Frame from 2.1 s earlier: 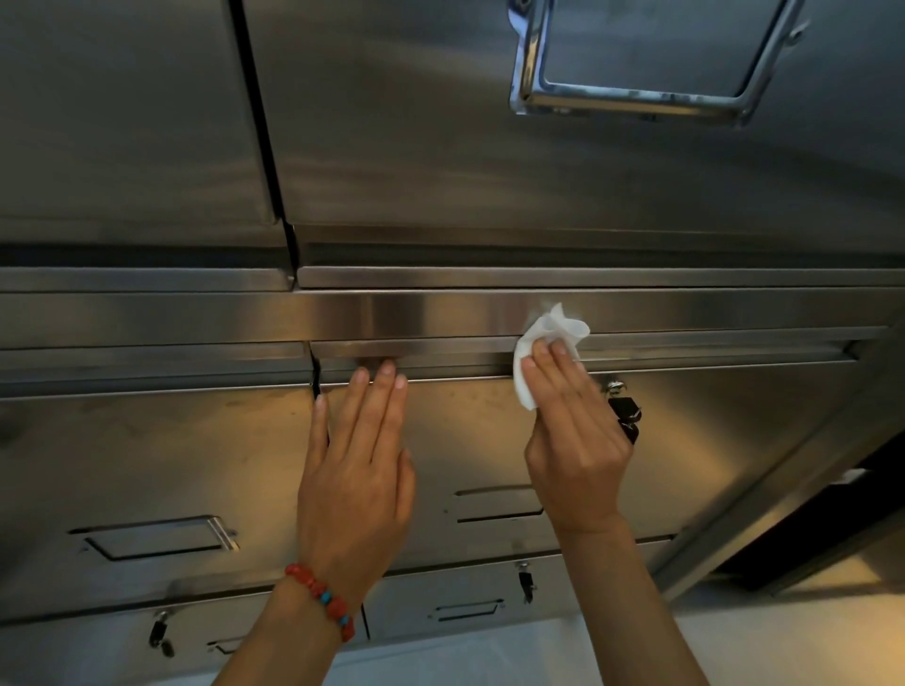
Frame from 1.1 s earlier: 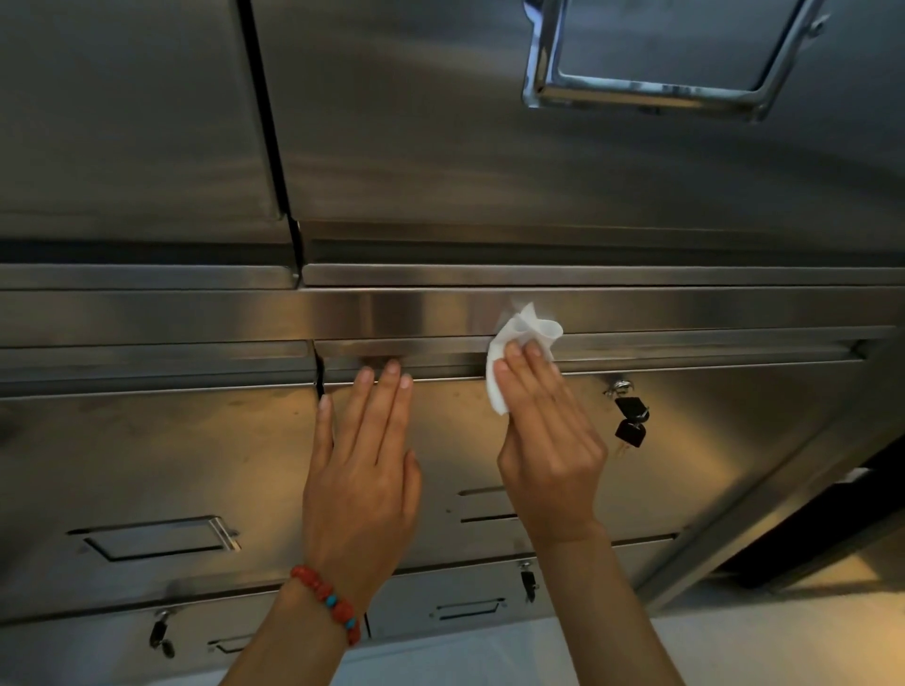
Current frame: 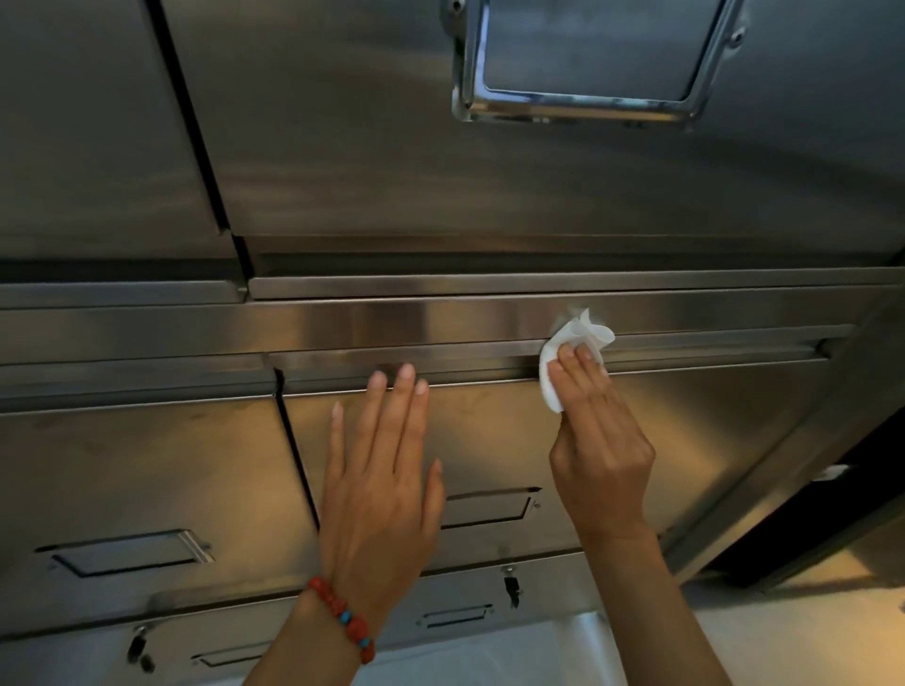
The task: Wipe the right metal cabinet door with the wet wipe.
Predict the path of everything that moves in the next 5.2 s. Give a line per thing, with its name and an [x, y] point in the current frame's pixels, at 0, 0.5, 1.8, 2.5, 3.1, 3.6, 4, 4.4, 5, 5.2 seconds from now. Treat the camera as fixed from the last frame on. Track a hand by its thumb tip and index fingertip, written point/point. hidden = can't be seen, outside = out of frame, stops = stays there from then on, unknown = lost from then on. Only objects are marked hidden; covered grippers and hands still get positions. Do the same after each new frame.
white wet wipe: [571, 348] [608, 345] [654, 344] [630, 345] [671, 341] [651, 343] [713, 339] [725, 342] [743, 338] [736, 338]
left hand: [428, 453]/[410, 382] [507, 443]/[482, 380] [508, 439]/[486, 379] [503, 438]/[484, 377] [507, 433]/[482, 375] stops
right hand: [584, 383]/[564, 357] [616, 383]/[602, 354] [650, 379]/[643, 353] [637, 376]/[620, 353] [674, 374]/[659, 351] [646, 373]/[636, 354] [716, 369]/[699, 349] [728, 375]/[715, 351] [748, 372]/[728, 349] [739, 371]/[729, 346]

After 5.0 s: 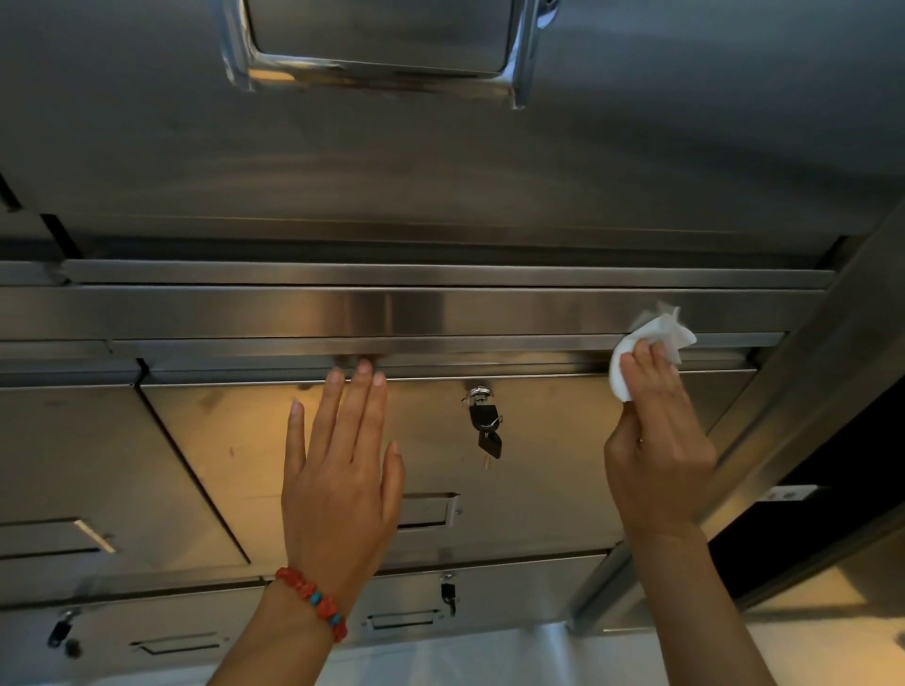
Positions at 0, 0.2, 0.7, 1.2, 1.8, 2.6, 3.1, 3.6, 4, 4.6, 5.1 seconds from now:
white wet wipe: [648, 344] [644, 343] [673, 341] [640, 341] [632, 341] [456, 342] [509, 342] [593, 341] [661, 339] [733, 339] [744, 340]
left hand: [389, 434]/[369, 372] [390, 435]/[369, 374] [391, 434]/[370, 372] [391, 433]/[370, 372] [391, 434]/[370, 373] [389, 436]/[375, 375] [392, 437]/[373, 375] [439, 442]/[414, 379] [527, 441]/[503, 382] [549, 431]/[519, 375] [545, 429]/[520, 371]
right hand: [647, 381]/[636, 355] [646, 379]/[637, 352] [677, 379]/[667, 351] [644, 377]/[631, 350] [632, 380]/[620, 350] [461, 381]/[445, 353] [503, 379]/[499, 352] [588, 379]/[584, 350] [666, 375]/[651, 348] [739, 372]/[715, 351] [750, 374]/[724, 350]

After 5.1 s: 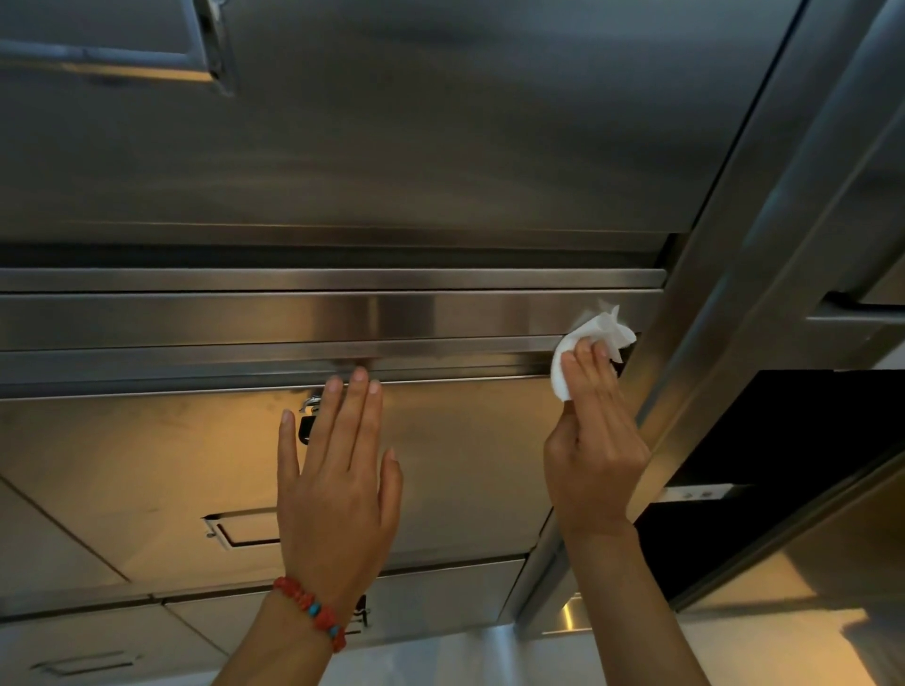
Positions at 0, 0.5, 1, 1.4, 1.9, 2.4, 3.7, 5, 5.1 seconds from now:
white wet wipe: [588, 342] [595, 343] [595, 341] [603, 341] [591, 341] [564, 343] [453, 347] [190, 374] [159, 383]
left hand: [385, 440]/[365, 379] [382, 440]/[366, 379] [384, 440]/[367, 378] [380, 441]/[366, 379] [383, 440]/[366, 379] [382, 441]/[367, 379] [282, 457]/[265, 393] [21, 483]/[51, 421] outside/[27, 428]
right hand: [588, 379]/[576, 353] [596, 379]/[585, 355] [602, 378]/[587, 353] [606, 376]/[595, 352] [595, 376]/[581, 352] [572, 378]/[557, 352] [447, 380]/[446, 356] [182, 427]/[184, 389] [146, 433]/[158, 396]

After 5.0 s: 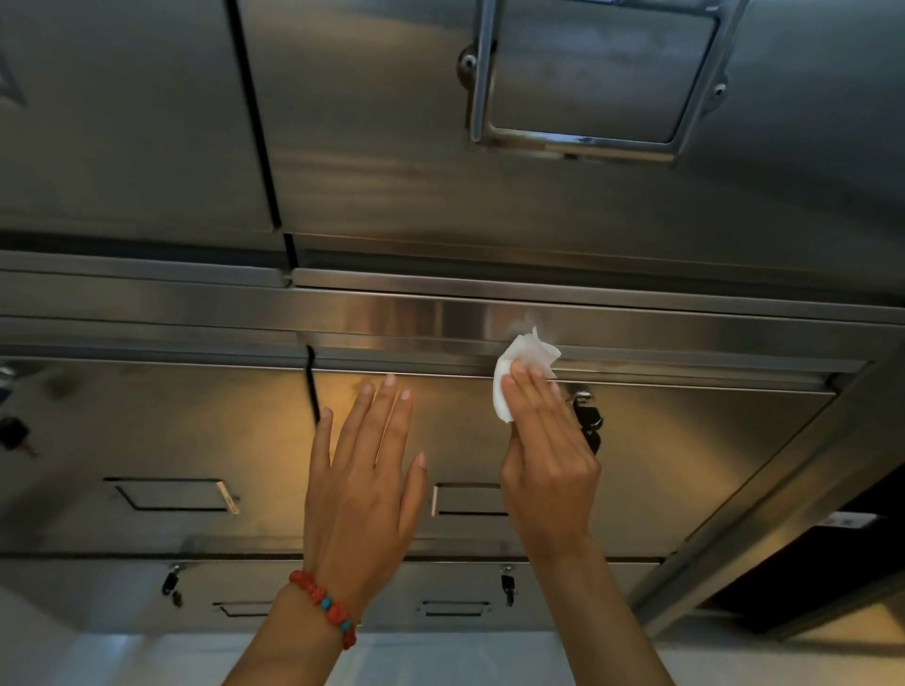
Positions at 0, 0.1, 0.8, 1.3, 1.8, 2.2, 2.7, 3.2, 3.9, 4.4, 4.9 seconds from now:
white wet wipe: [523, 365] [508, 370] [407, 358] [307, 344] [291, 347] [283, 346] [272, 343] [267, 341] [265, 340] [212, 338] [206, 337]
left hand: [421, 436]/[398, 392] [405, 438]/[384, 396] [301, 429]/[291, 378] [152, 423]/[158, 370] [129, 417]/[128, 362] [143, 415]/[134, 357] [145, 423]/[131, 359] [141, 422]/[133, 361] [144, 421]/[136, 364] [134, 418]/[132, 363] [125, 418]/[132, 363]
right hand: [517, 406]/[516, 376] [502, 407]/[501, 380] [405, 398]/[400, 369] [288, 378]/[307, 355] [278, 378]/[288, 351] [265, 373]/[276, 351] [255, 372]/[263, 350] [253, 370]/[260, 348] [256, 371]/[260, 347] [211, 372]/[207, 343] [217, 378]/[198, 341]

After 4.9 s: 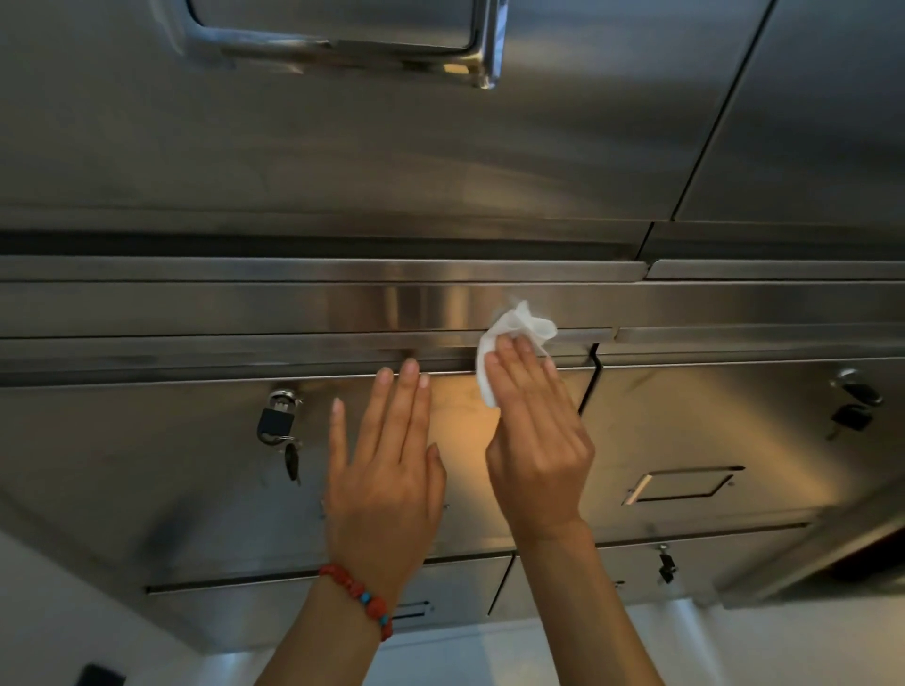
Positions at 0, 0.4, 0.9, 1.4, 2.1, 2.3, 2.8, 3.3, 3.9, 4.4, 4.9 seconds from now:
white wet wipe: [512, 341] [493, 340] [498, 340] [505, 339] [542, 338] [582, 337] [593, 339] [513, 340] [420, 342] [409, 343] [395, 341]
left hand: [424, 434]/[413, 375] [428, 435]/[415, 375] [427, 435]/[415, 373] [425, 435]/[415, 373] [426, 435]/[413, 375] [424, 436]/[411, 377] [423, 443]/[412, 375] [369, 444]/[352, 376] [271, 451]/[242, 382] [245, 449]/[220, 376] [246, 453]/[217, 380]
right hand: [531, 383]/[502, 345] [505, 380]/[481, 346] [518, 380]/[488, 346] [524, 378]/[492, 344] [554, 381]/[529, 344] [588, 377]/[568, 345] [593, 380]/[582, 345] [515, 380]/[502, 347] [413, 386]/[407, 350] [394, 387]/[393, 351] [383, 384]/[382, 351]

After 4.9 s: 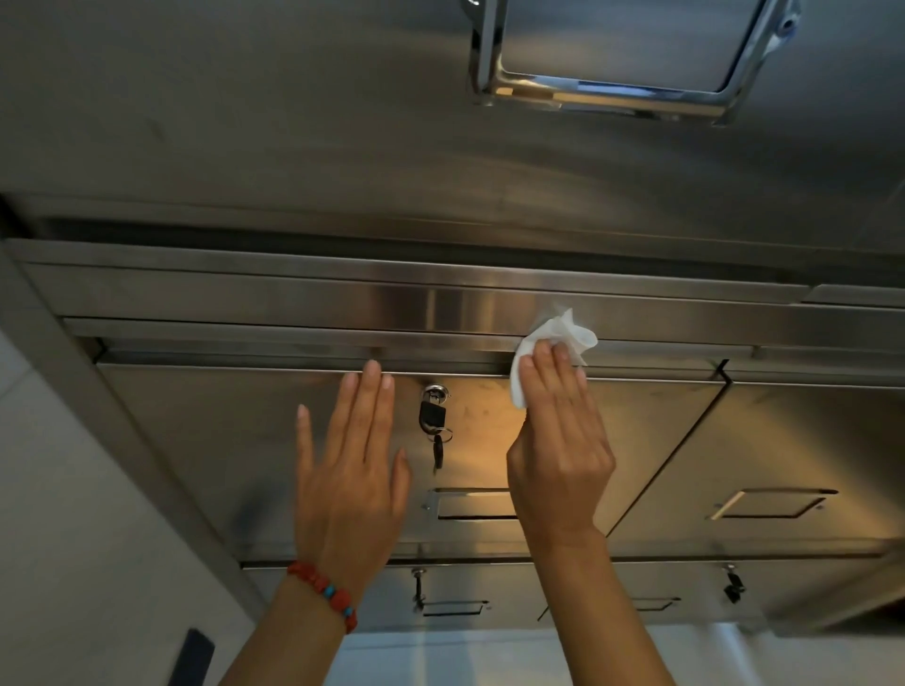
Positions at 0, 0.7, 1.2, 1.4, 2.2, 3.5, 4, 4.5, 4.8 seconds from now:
white wet wipe: [550, 347] [568, 349] [545, 345] [507, 346] [476, 343] [526, 345] [512, 345] [501, 345] [488, 343]
left hand: [399, 441]/[377, 372] [391, 441]/[375, 375] [393, 437]/[377, 375] [396, 436]/[378, 376] [404, 433]/[383, 374] [401, 432]/[380, 373] [404, 434]/[380, 374] [398, 436]/[377, 373] [366, 433]/[340, 364]
right hand: [536, 386]/[537, 354] [554, 386]/[555, 355] [526, 381]/[529, 354] [496, 381]/[493, 352] [462, 382]/[463, 352] [515, 382]/[513, 352] [502, 381]/[497, 352] [494, 383]/[490, 352] [471, 379]/[476, 351]

